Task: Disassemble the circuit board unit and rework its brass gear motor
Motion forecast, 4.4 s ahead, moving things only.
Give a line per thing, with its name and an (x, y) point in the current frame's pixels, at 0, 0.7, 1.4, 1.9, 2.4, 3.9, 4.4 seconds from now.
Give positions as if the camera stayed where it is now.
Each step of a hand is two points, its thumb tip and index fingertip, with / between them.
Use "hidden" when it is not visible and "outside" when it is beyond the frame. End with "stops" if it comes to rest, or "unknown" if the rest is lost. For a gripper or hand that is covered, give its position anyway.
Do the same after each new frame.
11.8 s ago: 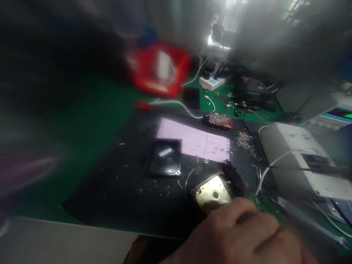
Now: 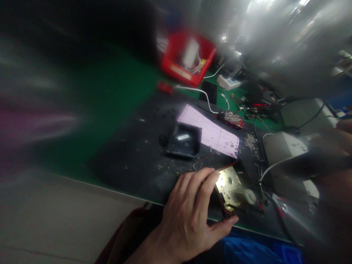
brass gear motor unit: (234, 190) (234, 189) (233, 190) (231, 186) (231, 185) (238, 197) (238, 197)
left hand: (232, 218)/(219, 174) (232, 217)/(219, 174) (232, 216)/(219, 173) (223, 203)/(219, 172) (224, 202)/(221, 172) (236, 223)/(224, 180) (238, 226)/(223, 179)

